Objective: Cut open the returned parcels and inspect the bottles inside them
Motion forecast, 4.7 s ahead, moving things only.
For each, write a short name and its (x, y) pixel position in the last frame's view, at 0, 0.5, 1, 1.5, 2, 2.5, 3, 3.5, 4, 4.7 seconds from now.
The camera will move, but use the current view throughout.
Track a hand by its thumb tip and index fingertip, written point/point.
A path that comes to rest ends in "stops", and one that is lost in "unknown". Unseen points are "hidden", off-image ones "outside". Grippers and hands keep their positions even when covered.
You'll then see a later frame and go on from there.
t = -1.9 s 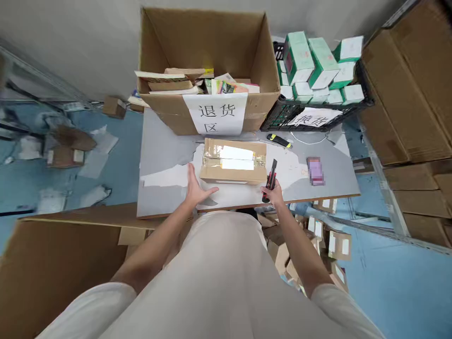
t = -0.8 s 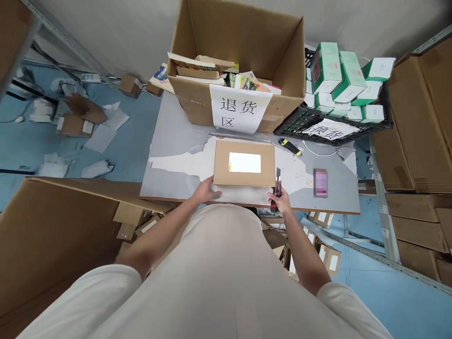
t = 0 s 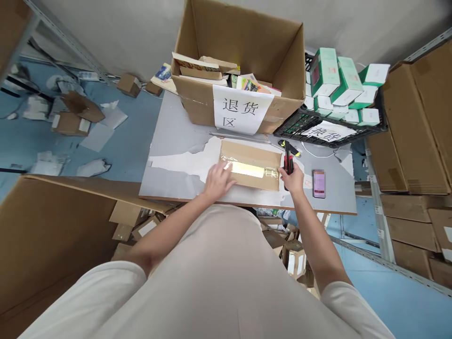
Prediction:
red and black utility knife: (287, 165) (240, 163) (247, 164) (314, 180) (294, 192) (295, 190) (294, 201) (295, 205) (288, 149) (282, 197)
left hand: (235, 178)/(231, 166) (234, 181)/(237, 175) (239, 186)/(237, 175) (239, 184)/(237, 174) (255, 191)/(252, 160) (253, 189)/(250, 160) (254, 190)/(250, 160) (237, 153)/(234, 138) (224, 178)/(220, 180) (245, 135)/(245, 132)
right hand: (279, 167)/(284, 167) (250, 167)/(235, 159) (259, 166)/(243, 162) (316, 189)/(306, 175) (291, 187)/(288, 177) (291, 190)/(285, 179) (289, 201)/(286, 187) (289, 204)/(289, 198) (273, 152)/(272, 154) (280, 194)/(276, 192)

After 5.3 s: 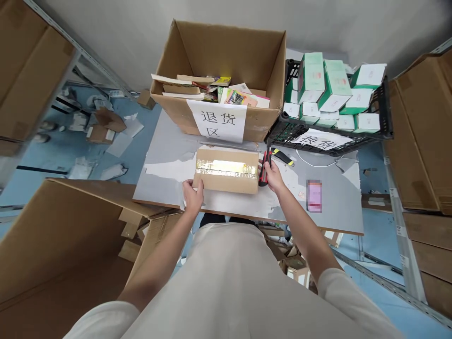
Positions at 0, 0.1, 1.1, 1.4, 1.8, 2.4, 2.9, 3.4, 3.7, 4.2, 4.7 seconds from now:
red and black utility knife: (266, 165) (270, 173) (276, 188) (278, 201) (276, 191) (267, 203) stops
left hand: (199, 180)/(193, 178) (202, 179)/(195, 167) (232, 192)/(225, 160) (233, 190)/(224, 159) (230, 190)/(226, 174) (227, 197)/(226, 180) (226, 205)/(224, 184) (203, 196)/(207, 160) (198, 186)/(207, 155) (211, 171)/(212, 155) (226, 182)/(226, 166)
right hand: (264, 162)/(263, 161) (267, 172)/(265, 169) (272, 186)/(266, 174) (277, 201)/(271, 189) (276, 202)/(275, 186) (240, 172)/(238, 155) (245, 139)/(248, 143) (234, 184)/(233, 172) (240, 192)/(238, 187) (238, 185)/(233, 183) (248, 175)/(248, 172)

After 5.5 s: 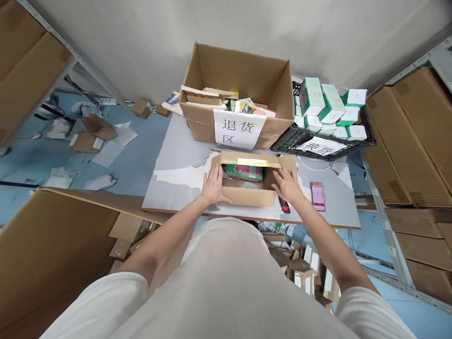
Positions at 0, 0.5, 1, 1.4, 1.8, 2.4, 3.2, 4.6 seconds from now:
taped cardboard parcel: (249, 179) (248, 173) (249, 170) (249, 172) (248, 171) (248, 169) (251, 157) (250, 161)
green and white product box: (244, 172) (244, 172) (244, 172) (242, 170) (246, 166) (238, 165) (284, 198) (257, 194)
left hand: (232, 202)/(221, 165) (222, 198)/(225, 157) (222, 186)/(226, 148) (222, 187)/(226, 149) (222, 186)/(226, 150) (225, 195)/(228, 176) (230, 168)/(223, 150) (255, 214)/(254, 187)
right hand: (273, 184)/(272, 172) (271, 176)/(271, 149) (268, 180)/(269, 157) (260, 184)/(254, 167) (254, 172)/(257, 157) (241, 168)/(241, 156) (292, 210)/(285, 196) (260, 202)/(255, 192)

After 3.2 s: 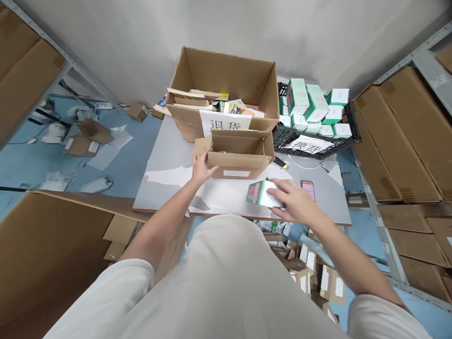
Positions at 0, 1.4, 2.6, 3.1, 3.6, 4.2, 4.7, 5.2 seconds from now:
green and white product box: (264, 194) (243, 192) (236, 195) (234, 191) (231, 196) (232, 195) (237, 198) (240, 202)
light blue bottle with steel lid: hidden hidden hidden hidden hidden (233, 197) (236, 197) (234, 175)
left hand: (217, 167)/(210, 149) (241, 212)/(239, 185) (236, 201)/(239, 187) (214, 187)/(224, 189) (227, 189)/(235, 194) (223, 192)/(226, 181) (237, 209)/(234, 187) (242, 209)/(227, 172)
right hand: (273, 206)/(266, 192) (246, 200)/(242, 191) (253, 211)/(260, 199) (243, 214)/(253, 185) (234, 209)/(232, 192) (239, 201)/(237, 189) (237, 191)/(234, 190) (255, 148)/(260, 148)

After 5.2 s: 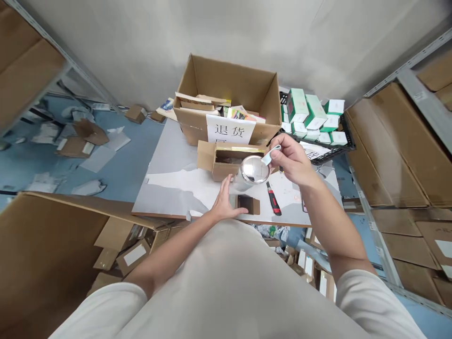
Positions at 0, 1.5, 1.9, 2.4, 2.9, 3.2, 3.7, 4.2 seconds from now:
green and white product box: (246, 204) (247, 213) (247, 213) (247, 213) (235, 210) (237, 203) (238, 201) (241, 201)
light blue bottle with steel lid: (249, 176) (269, 148) (268, 149) (269, 157) (259, 199) (258, 196) (238, 201) hidden
left hand: (248, 211)/(233, 175) (246, 170)/(255, 167) (248, 173)/(248, 165) (235, 170)/(249, 166) (240, 220)/(244, 199) (241, 211)/(241, 194) (240, 213)/(235, 188) (239, 210)/(238, 198)
right hand: (271, 151)/(272, 151) (291, 124)/(281, 114) (288, 125)/(280, 114) (291, 135)/(277, 120) (268, 192)/(273, 180) (259, 196)/(269, 181) (238, 208)/(240, 197) (245, 211)/(244, 202)

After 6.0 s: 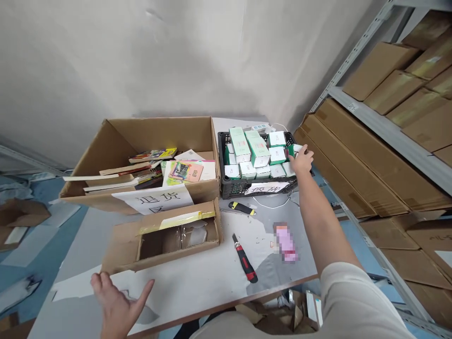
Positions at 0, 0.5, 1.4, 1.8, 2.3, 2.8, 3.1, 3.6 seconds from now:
taped cardboard parcel: (173, 238) (173, 238) (172, 279) (178, 287) outside outside outside outside
green and white product box: (313, 151) (298, 153) (298, 153) (298, 153) (298, 153) (298, 153) hidden hidden

